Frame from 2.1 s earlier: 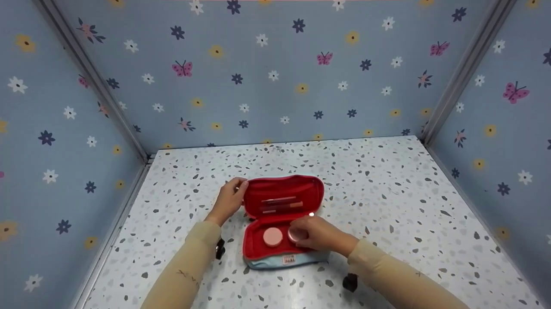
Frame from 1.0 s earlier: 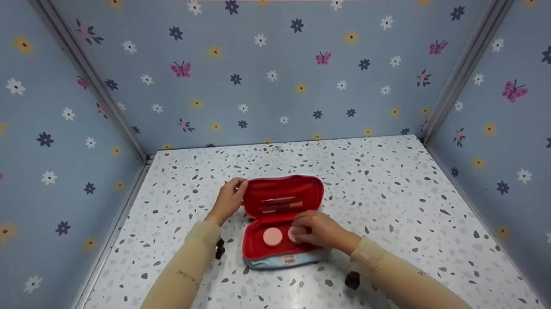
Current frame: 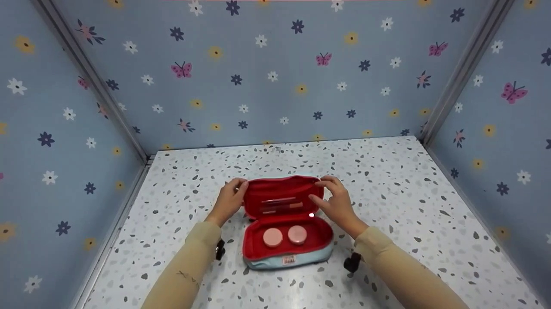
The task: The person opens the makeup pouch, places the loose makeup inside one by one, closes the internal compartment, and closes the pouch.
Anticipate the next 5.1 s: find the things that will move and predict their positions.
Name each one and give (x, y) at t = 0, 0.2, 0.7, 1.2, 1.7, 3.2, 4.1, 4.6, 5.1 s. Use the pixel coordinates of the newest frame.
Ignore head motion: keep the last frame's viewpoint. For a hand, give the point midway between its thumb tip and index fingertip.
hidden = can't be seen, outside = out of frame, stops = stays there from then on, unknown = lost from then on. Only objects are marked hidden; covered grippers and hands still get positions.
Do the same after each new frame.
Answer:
right hand: (306, 186) (308, 183) (307, 182) (305, 183) (307, 181) (303, 183) (299, 182) (292, 183) (284, 185)

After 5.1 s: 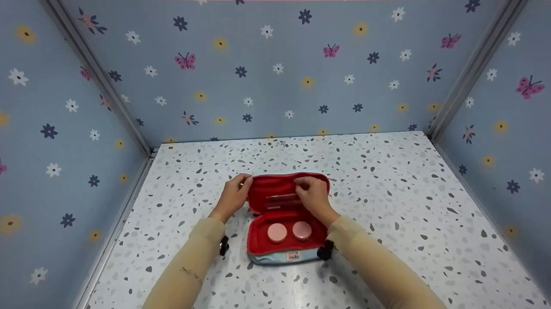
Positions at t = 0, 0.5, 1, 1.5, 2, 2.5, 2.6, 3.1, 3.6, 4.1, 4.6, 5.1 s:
right hand: (289, 180) (277, 182) (266, 183) (254, 184) (249, 184) (270, 179) (278, 178) (310, 172) (317, 175) (315, 175) (319, 174) (325, 175)

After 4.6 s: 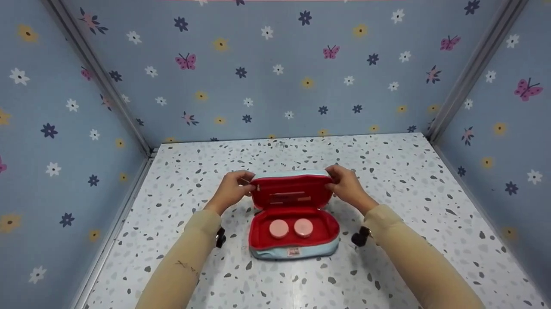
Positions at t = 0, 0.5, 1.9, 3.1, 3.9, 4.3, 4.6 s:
left hand: (250, 178) (254, 178) (257, 209) (264, 214) (295, 209) (304, 215) (305, 219)
right hand: (319, 175) (324, 176) (326, 209) (326, 216) (330, 199) (328, 195) (324, 196)

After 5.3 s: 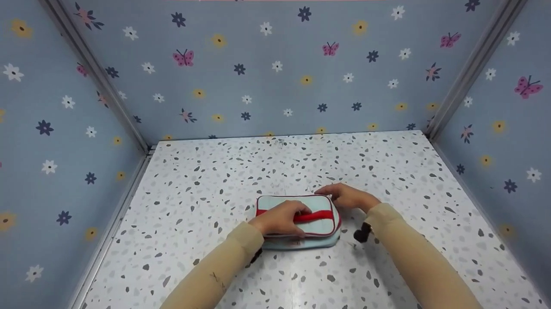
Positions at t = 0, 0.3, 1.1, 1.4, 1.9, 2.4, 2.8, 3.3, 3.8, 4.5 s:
right hand: (316, 196) (316, 196) (319, 199) (320, 199) (322, 201) (322, 198) (324, 193) (325, 189) (330, 194) (329, 191)

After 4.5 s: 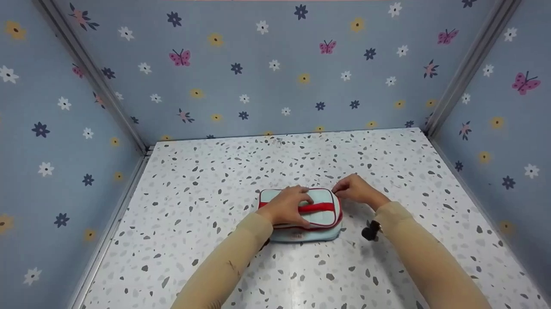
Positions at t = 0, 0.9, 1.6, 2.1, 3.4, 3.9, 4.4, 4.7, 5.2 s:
left hand: (306, 209) (307, 208) (306, 206) (306, 206) (298, 198) stops
right hand: (328, 190) (337, 194) (341, 203) (342, 211) (327, 207) (331, 207) (322, 211) (315, 215) (311, 215)

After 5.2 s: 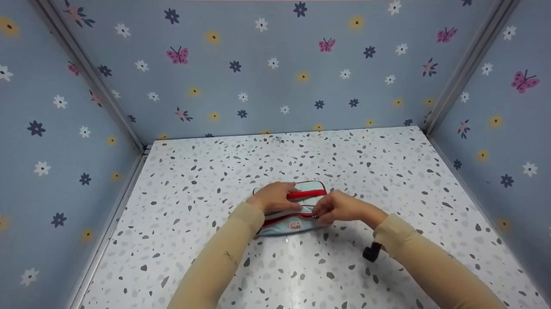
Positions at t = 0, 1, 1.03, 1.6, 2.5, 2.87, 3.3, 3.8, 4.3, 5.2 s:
left hand: (294, 196) (295, 199) (295, 198) (293, 194) (307, 218) (309, 220) (310, 219) (305, 219) (306, 216) (296, 217)
right hand: (310, 214) (312, 204) (313, 203) (315, 199) (315, 196) (315, 196) (315, 196) (315, 196) (316, 198) (316, 201)

